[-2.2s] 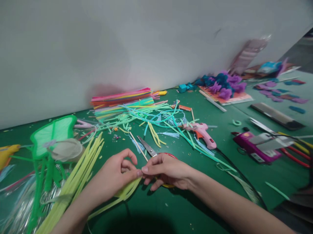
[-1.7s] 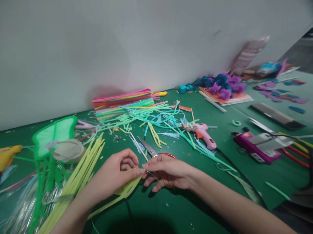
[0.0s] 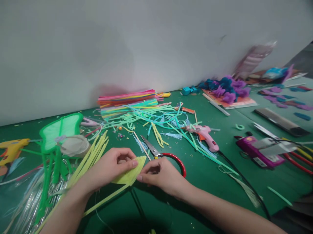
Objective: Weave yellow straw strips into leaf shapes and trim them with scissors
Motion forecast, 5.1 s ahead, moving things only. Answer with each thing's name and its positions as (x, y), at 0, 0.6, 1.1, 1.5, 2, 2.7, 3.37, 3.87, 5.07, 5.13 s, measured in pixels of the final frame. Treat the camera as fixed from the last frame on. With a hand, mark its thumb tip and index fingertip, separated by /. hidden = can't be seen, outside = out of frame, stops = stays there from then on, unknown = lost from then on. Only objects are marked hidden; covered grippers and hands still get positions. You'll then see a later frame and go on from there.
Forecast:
yellow woven leaf on a thin stem: (131, 173) (133, 173) (135, 168) (137, 167) (138, 166) (138, 168) (136, 164) (135, 163) stops
left hand: (140, 165)/(137, 166) (140, 169)/(139, 166) (140, 180)/(137, 172) (142, 180)/(140, 173) (145, 180)/(147, 171) (148, 174)/(145, 173) (128, 174)/(133, 154) (100, 191)/(98, 196) (106, 188)/(113, 182) (105, 187)/(109, 189)
right hand: (135, 182)/(139, 180) (136, 185)/(141, 178) (141, 176)/(144, 163) (140, 181)/(144, 160) (144, 161)/(147, 165) (149, 153)/(149, 164) (152, 152)/(152, 157) (150, 151)/(151, 158) (153, 146)/(148, 148) (153, 146)/(148, 148)

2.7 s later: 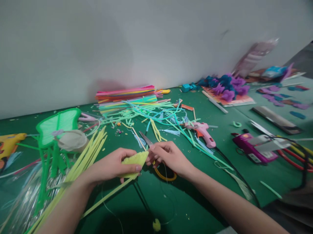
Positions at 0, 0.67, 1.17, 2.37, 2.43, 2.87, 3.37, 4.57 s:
yellow woven leaf on a thin stem: (135, 162) (134, 158) (133, 158) (133, 155) (133, 156) (134, 157) (137, 166) (103, 157)
left hand: (145, 168)/(143, 168) (126, 168)/(131, 149) (98, 185)/(97, 189) (104, 181)/(111, 176) (103, 181)/(107, 182) (89, 157)/(91, 155) (135, 167)/(134, 161) (104, 146)/(110, 152)
right hand: (147, 148)/(147, 159) (150, 147)/(150, 152) (148, 146)/(149, 153) (151, 141)/(146, 143) (151, 141)/(147, 143) (154, 140)/(148, 143) (142, 168)/(137, 152) outside/(118, 171)

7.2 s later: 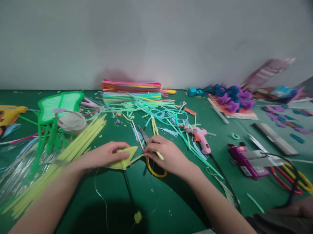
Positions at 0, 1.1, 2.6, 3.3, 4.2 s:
yellow woven leaf on a thin stem: (122, 159) (127, 162) (125, 167) (124, 170) (121, 167)
left hand: (132, 156)/(133, 156) (130, 177)/(133, 168) (141, 160)/(137, 164) (138, 163)/(139, 167) (138, 157)/(135, 162)
right hand: (146, 154)/(145, 155) (142, 152)/(142, 154) (138, 152)/(141, 159) (135, 153)/(140, 160) (138, 151)/(136, 152)

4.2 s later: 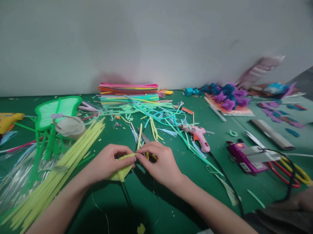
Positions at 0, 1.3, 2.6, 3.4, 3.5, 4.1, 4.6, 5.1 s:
yellow woven leaf on a thin stem: (122, 170) (100, 150) (84, 140) (92, 139) stops
scissors with red and yellow handles: (153, 155) (151, 151) (183, 157) (119, 172) (118, 174) (117, 174) (120, 171) (120, 173)
left hand: (138, 159)/(136, 164) (92, 150)/(97, 149) (83, 137)/(93, 128) (77, 134)/(99, 128) (75, 134)/(99, 127) (71, 135)/(98, 127) (72, 135)/(97, 126) (74, 135)/(101, 128)
right hand: (138, 153)/(136, 155) (160, 162)/(159, 154) (158, 186)/(160, 144) (109, 220)/(124, 161) (107, 219)/(122, 162) (117, 186)/(121, 165) (123, 179)/(123, 167) (113, 177)/(126, 173)

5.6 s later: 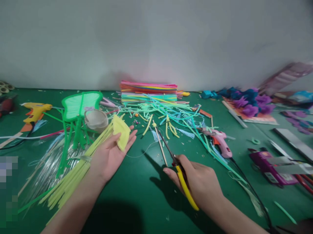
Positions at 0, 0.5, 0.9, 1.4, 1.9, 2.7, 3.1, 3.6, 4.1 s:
yellow woven leaf on a thin stem: (121, 132) (112, 125) (117, 125) (103, 123) (127, 132) (140, 129) (140, 127) (141, 121) (144, 106)
scissors with red and yellow handles: (178, 165) (184, 172) stops
left hand: (121, 132)/(122, 121) (114, 130)/(113, 116) (118, 132)/(117, 117) (104, 127)/(106, 115) (127, 135)/(129, 122) (142, 149)/(140, 155) (141, 147)/(137, 154) (141, 142)/(138, 145) (130, 132)/(131, 130)
right hand: (165, 171)/(175, 168) (182, 155)/(177, 149) (159, 114)/(158, 118) (177, 130)/(177, 125) (172, 129)/(158, 125) (185, 122)/(175, 119) (186, 123)/(176, 120) (187, 126)/(176, 121) (185, 130)/(172, 127)

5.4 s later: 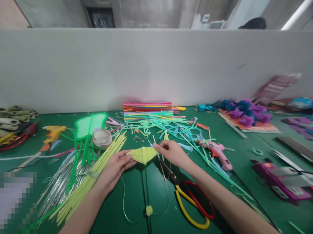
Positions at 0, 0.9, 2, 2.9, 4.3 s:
yellow woven leaf on a thin stem: (143, 155) (144, 161) (143, 177) (152, 159) (137, 121)
left hand: (134, 155)/(136, 151) (136, 156)/(139, 155) (145, 168)/(145, 166) (139, 160)/(140, 159) (113, 154)/(111, 156)
right hand: (154, 144)/(162, 154) (152, 149)/(157, 156) (147, 166)/(149, 168) (159, 153)/(159, 149) (148, 153)/(155, 166)

